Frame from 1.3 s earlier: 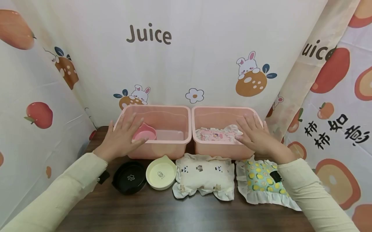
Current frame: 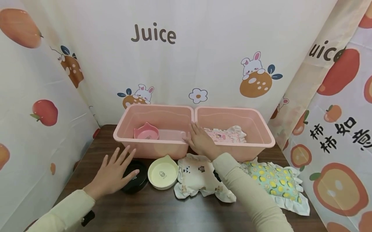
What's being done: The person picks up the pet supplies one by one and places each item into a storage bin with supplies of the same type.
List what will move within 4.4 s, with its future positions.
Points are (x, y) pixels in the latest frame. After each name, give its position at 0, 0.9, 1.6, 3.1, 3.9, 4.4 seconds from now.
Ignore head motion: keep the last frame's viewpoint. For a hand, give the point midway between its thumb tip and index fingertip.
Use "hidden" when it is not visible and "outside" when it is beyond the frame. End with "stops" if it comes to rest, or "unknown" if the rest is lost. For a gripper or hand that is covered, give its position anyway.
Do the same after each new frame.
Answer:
black pet bowl: (133, 177) (133, 177) (133, 177) (131, 177) (125, 174) (127, 154)
left hand: (137, 160) (143, 180) (144, 187) (138, 192) (126, 185) (123, 164)

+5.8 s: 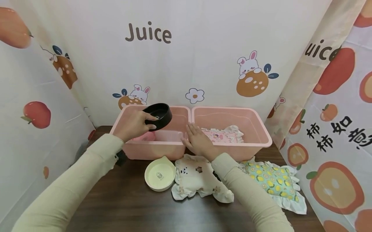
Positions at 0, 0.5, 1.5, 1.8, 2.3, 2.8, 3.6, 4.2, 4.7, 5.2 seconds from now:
black pet bowl: (156, 117) (166, 123) (172, 131) (172, 132) (172, 134) (173, 135) (174, 134) (173, 135) stops
left hand: (156, 124) (167, 129) (174, 136) (174, 137) (174, 139) (172, 138) (173, 136) (171, 139) (172, 139) (174, 136)

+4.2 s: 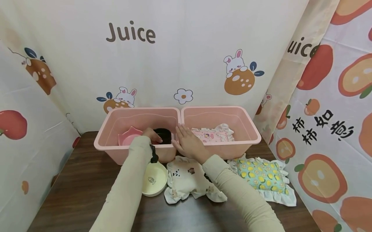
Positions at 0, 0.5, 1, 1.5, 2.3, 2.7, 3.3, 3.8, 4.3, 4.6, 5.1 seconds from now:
left hand: (161, 141) (161, 142) (164, 138) (163, 132) (159, 134) (157, 142) (158, 181) (158, 193) stops

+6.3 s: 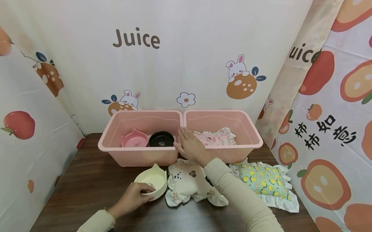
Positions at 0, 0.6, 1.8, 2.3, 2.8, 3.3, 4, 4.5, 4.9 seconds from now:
cream cat-ear pet bowl: (151, 183) (151, 191) (142, 166) (140, 148) (144, 132) (154, 122) (161, 123) (163, 127) (164, 132)
left hand: (155, 197) (152, 195) (138, 169) (135, 151) (142, 136) (153, 125) (162, 127) (165, 131) (167, 136)

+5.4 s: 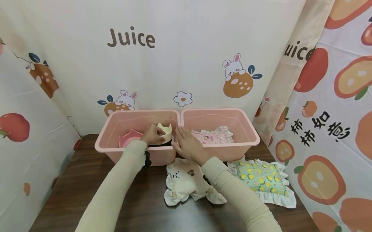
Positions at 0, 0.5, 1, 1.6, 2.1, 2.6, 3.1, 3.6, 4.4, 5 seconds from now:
left hand: (164, 138) (164, 139) (164, 141) (166, 140) (163, 142) (159, 144) (157, 144) (157, 145) (158, 142) (169, 125)

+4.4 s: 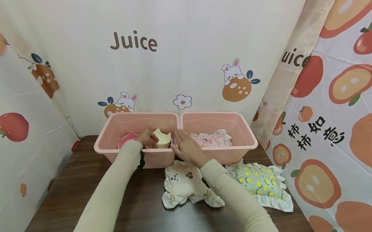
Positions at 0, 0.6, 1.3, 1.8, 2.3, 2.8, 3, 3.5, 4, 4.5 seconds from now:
cream ruffled pillow with bear print: (191, 183) (191, 183) (191, 183) (191, 183) (191, 183) (191, 183) (191, 183) (193, 183) (194, 185) (196, 191)
left hand: (157, 144) (169, 127) (189, 135) stops
right hand: (173, 139) (176, 138) (191, 167) (196, 178) (193, 180) (190, 184) (190, 184) (189, 183) (190, 184) (193, 190)

